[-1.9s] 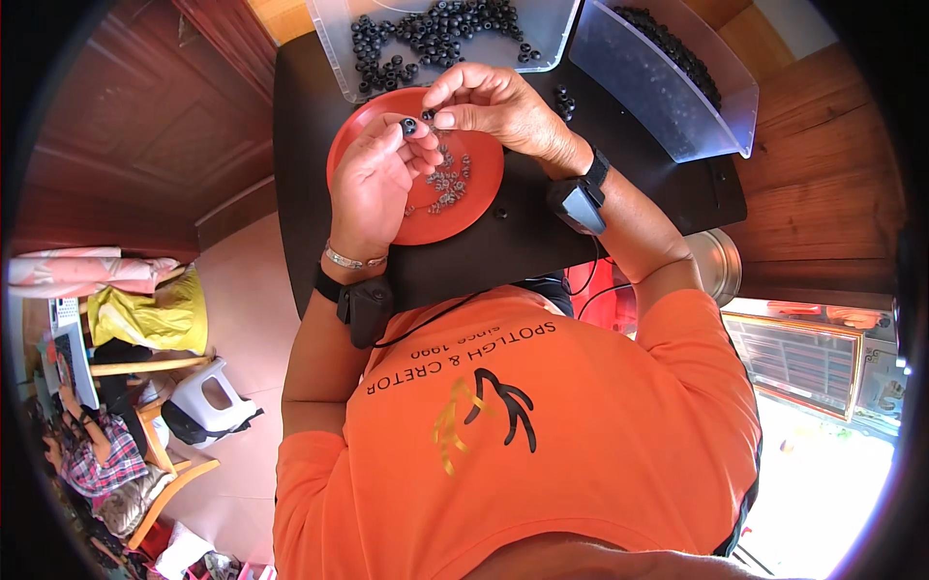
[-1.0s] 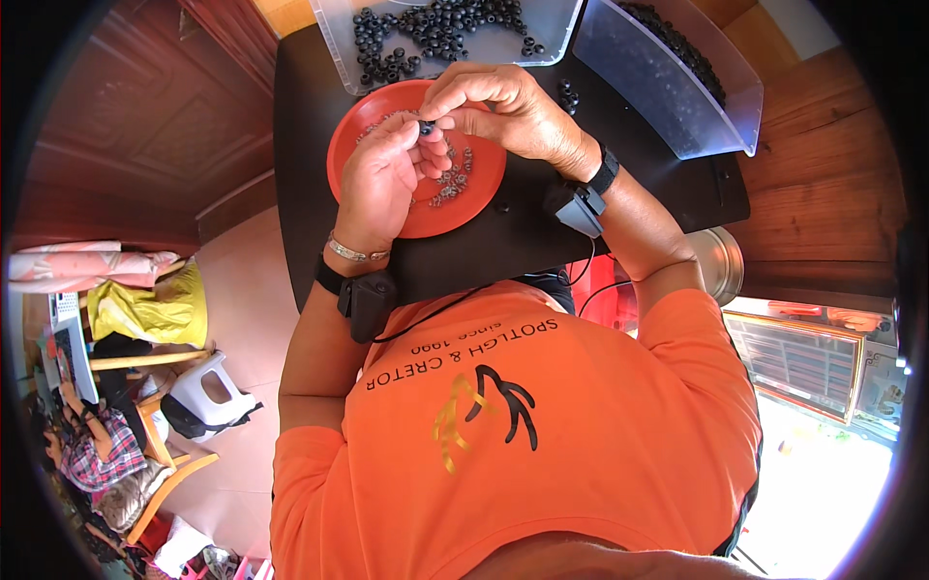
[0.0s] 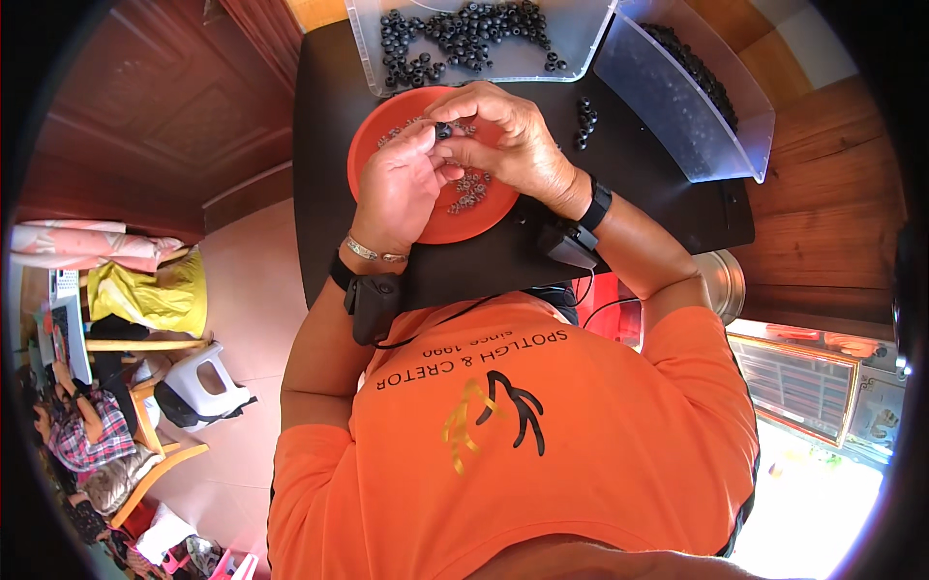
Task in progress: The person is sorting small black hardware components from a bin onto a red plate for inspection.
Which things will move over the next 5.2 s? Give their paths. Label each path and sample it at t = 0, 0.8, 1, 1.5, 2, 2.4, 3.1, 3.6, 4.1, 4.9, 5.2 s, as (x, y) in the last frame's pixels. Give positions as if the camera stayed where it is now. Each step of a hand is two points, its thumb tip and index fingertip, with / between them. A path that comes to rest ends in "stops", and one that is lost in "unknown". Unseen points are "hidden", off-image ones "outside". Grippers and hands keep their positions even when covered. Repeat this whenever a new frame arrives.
black round plastic housing: (443, 130) (440, 133) (456, 109) hidden hidden hidden hidden hidden hidden hidden hidden
black round plastic housing: hidden hidden hidden hidden hidden (448, 114) (441, 127) (443, 129) (412, 115) (389, 116) (380, 117)
left hand: (422, 128)/(447, 116) (421, 123)/(456, 111) (418, 122)/(452, 112) (372, 116)/(394, 115) (385, 117)/(409, 115) (409, 120)/(434, 125) (420, 127)/(443, 129) (426, 129)/(444, 129) (396, 119)/(420, 120) unknown
right hand: (445, 149)/(438, 119) (438, 145)/(437, 124) (468, 112)/(475, 94) (682, 23)/(683, 12) (495, 90)/(485, 77) (464, 117)/(444, 107) (455, 132)/(441, 120) (455, 136)/(443, 124) (454, 128)/(444, 113) (439, 186)/(427, 180) (449, 145)/(434, 140)

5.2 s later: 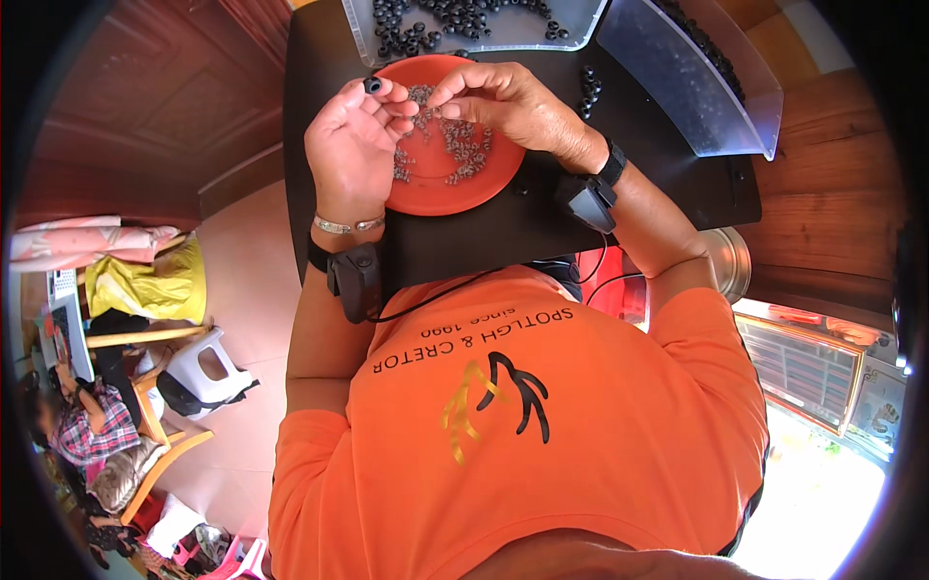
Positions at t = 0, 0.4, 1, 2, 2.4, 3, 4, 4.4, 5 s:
black round plastic housing: (373, 86) (415, 89) (434, 97) (410, 85) (408, 83) (399, 85) (414, 89) (428, 90) (434, 93)
small silver metal insert: (434, 112) (441, 88) (438, 92) (410, 84) (408, 82) (399, 83) (415, 88) (428, 88) (434, 92)
small black plastic cap: hidden hidden hidden hidden hidden hidden (462, 55) (442, 68) (453, 59)
left hand: (353, 86)/(378, 90) (391, 89)/(418, 90) (415, 97)/(442, 92) (391, 88)/(419, 88) (389, 85)/(416, 86) (381, 86)/(405, 88) (393, 89)/(418, 91) (406, 91)/(433, 87) (410, 93)/(438, 96)
right hand: (447, 113)/(431, 108) (462, 83)/(445, 77) (455, 91)/(441, 82) (509, 49)/(496, 36) (544, 102)/(542, 89) (502, 57)/(492, 46) (472, 54)/(453, 53) (455, 62)/(430, 63) (468, 58)/(452, 49)

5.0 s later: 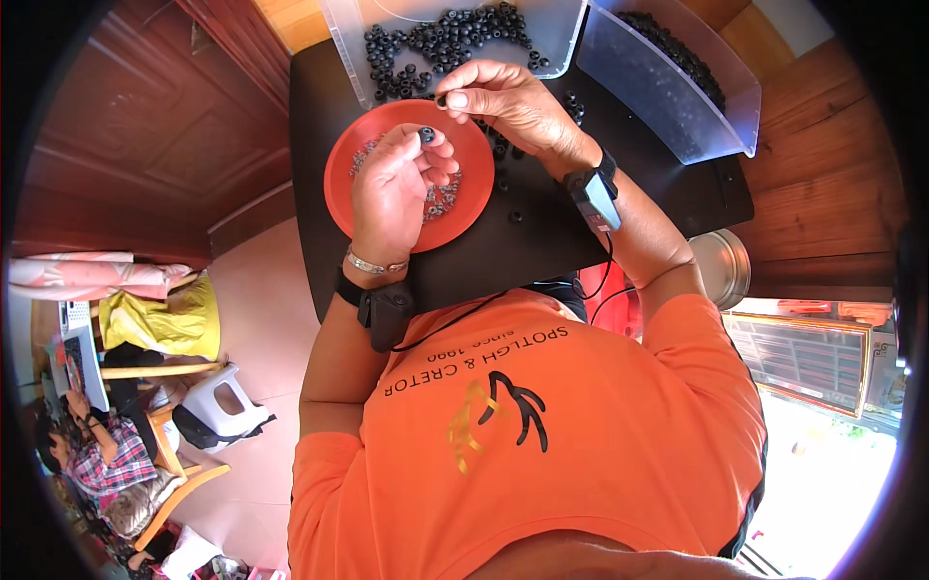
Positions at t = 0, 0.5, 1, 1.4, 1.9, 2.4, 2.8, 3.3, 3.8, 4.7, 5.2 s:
small black plastic cap: (441, 101) (434, 128) (430, 131) (432, 132) (424, 133) (423, 131) hidden hidden hidden hidden hidden
right hand: (455, 99)/(440, 92) (447, 129)/(431, 119) (446, 135)/(430, 122) (444, 130)/(428, 124) (438, 154)/(419, 126) (431, 149)/(419, 125) (436, 131)/(424, 121) (437, 128)/(422, 120) (434, 136)/(420, 127) (433, 152)/(431, 129) (440, 139)/(440, 120)

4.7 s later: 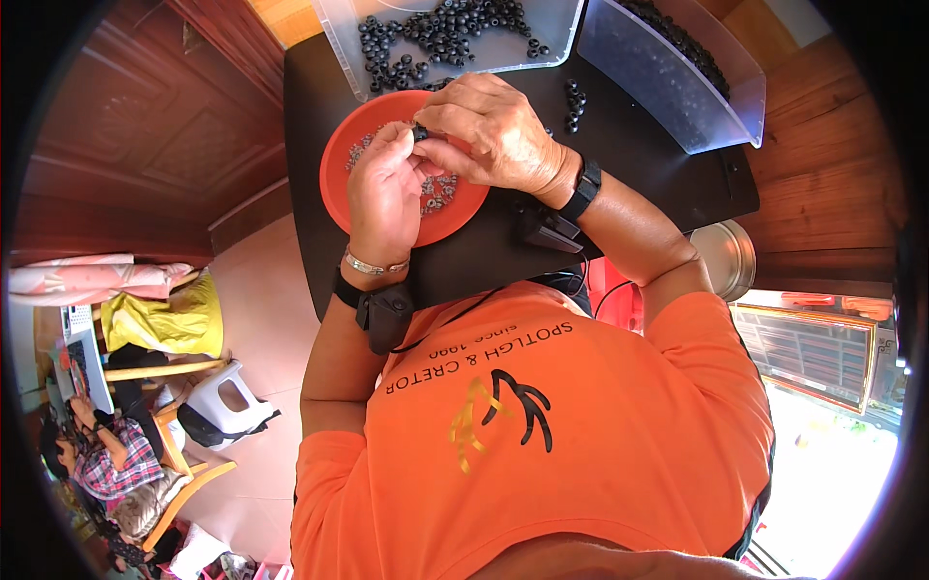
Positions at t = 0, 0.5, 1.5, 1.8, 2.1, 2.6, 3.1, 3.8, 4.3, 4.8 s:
black round plastic housing: hidden hidden hidden (433, 83) (418, 123) (417, 124) (400, 122) (330, 122) (335, 120) (410, 117)
left hand: (400, 131)/(422, 127) (401, 127)/(427, 126) (387, 124)/(409, 125) (390, 125)/(414, 121) (399, 123)/(419, 121) (404, 126)/(422, 126) (382, 125)/(399, 126) (315, 126)/(337, 123) (320, 124)/(341, 121) (390, 121)/(407, 116)
right hand: (430, 144)/(428, 121) (437, 131)/(436, 111) (455, 83)/(448, 72) (444, 89)/(430, 81) (430, 122)/(411, 118) (432, 128)/(422, 118) (448, 88)/(441, 84) (420, 157)/(410, 151) (407, 151)/(403, 144) (414, 101)/(401, 104)

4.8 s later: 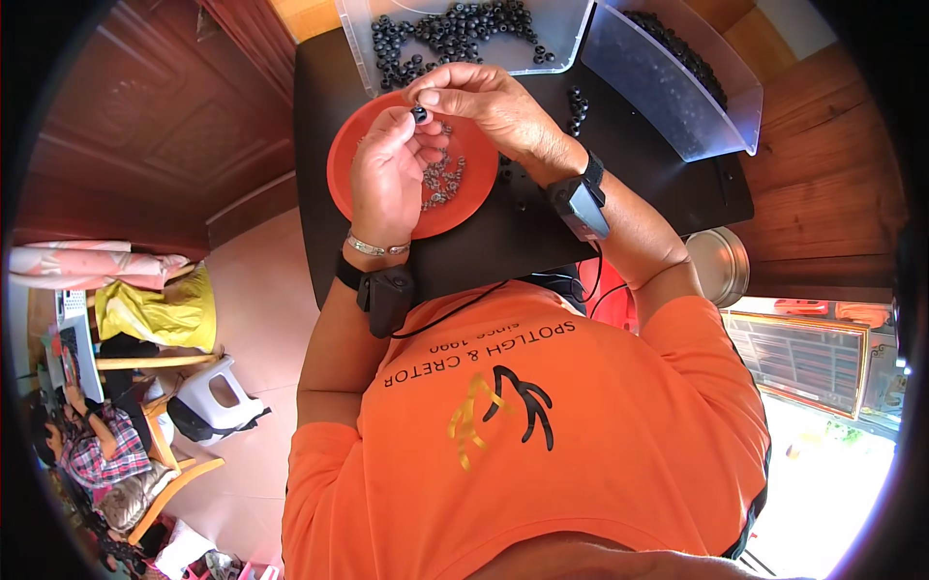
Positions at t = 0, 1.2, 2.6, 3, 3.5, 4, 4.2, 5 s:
black round plastic housing: (420, 113) (400, 113) (427, 121) stops
small black plastic cap: hidden hidden (438, 101) (432, 107) (427, 114) (427, 117) (430, 121) hidden
right hand: (425, 97)/(412, 100) (530, 91)/(523, 83) (447, 97)/(427, 99) (444, 102)/(427, 102) (437, 116)/(425, 112) (433, 140)/(429, 107) (435, 143)/(429, 109) (435, 132)/(435, 114)

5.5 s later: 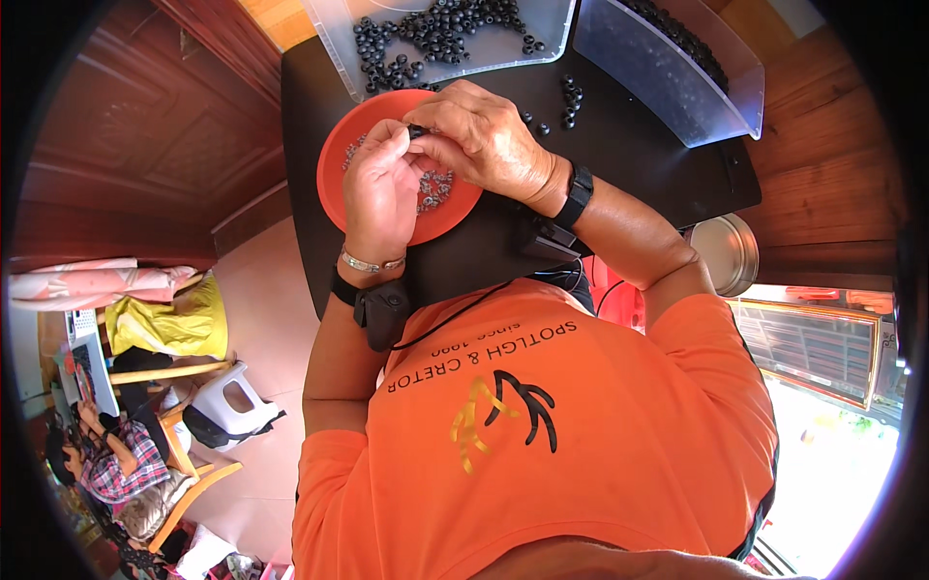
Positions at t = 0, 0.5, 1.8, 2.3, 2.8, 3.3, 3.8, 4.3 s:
black round plastic housing: hidden hidden (451, 105) (416, 128) (414, 126) (414, 127) (281, 187) (340, 218)
left hand: (397, 128)/(412, 134) (395, 128)/(417, 128) (390, 126)/(412, 123) (396, 127)/(416, 121) (395, 128)/(414, 123) (398, 130)/(416, 124) (268, 195)/(295, 188) (324, 222)/(347, 221)
right hand: (421, 148)/(416, 120) (425, 134)/(423, 111) (464, 112)/(446, 103) (430, 133)/(408, 116) (430, 137)/(411, 113) (424, 131)/(410, 117) (399, 130)/(392, 126) (404, 154)/(396, 149)

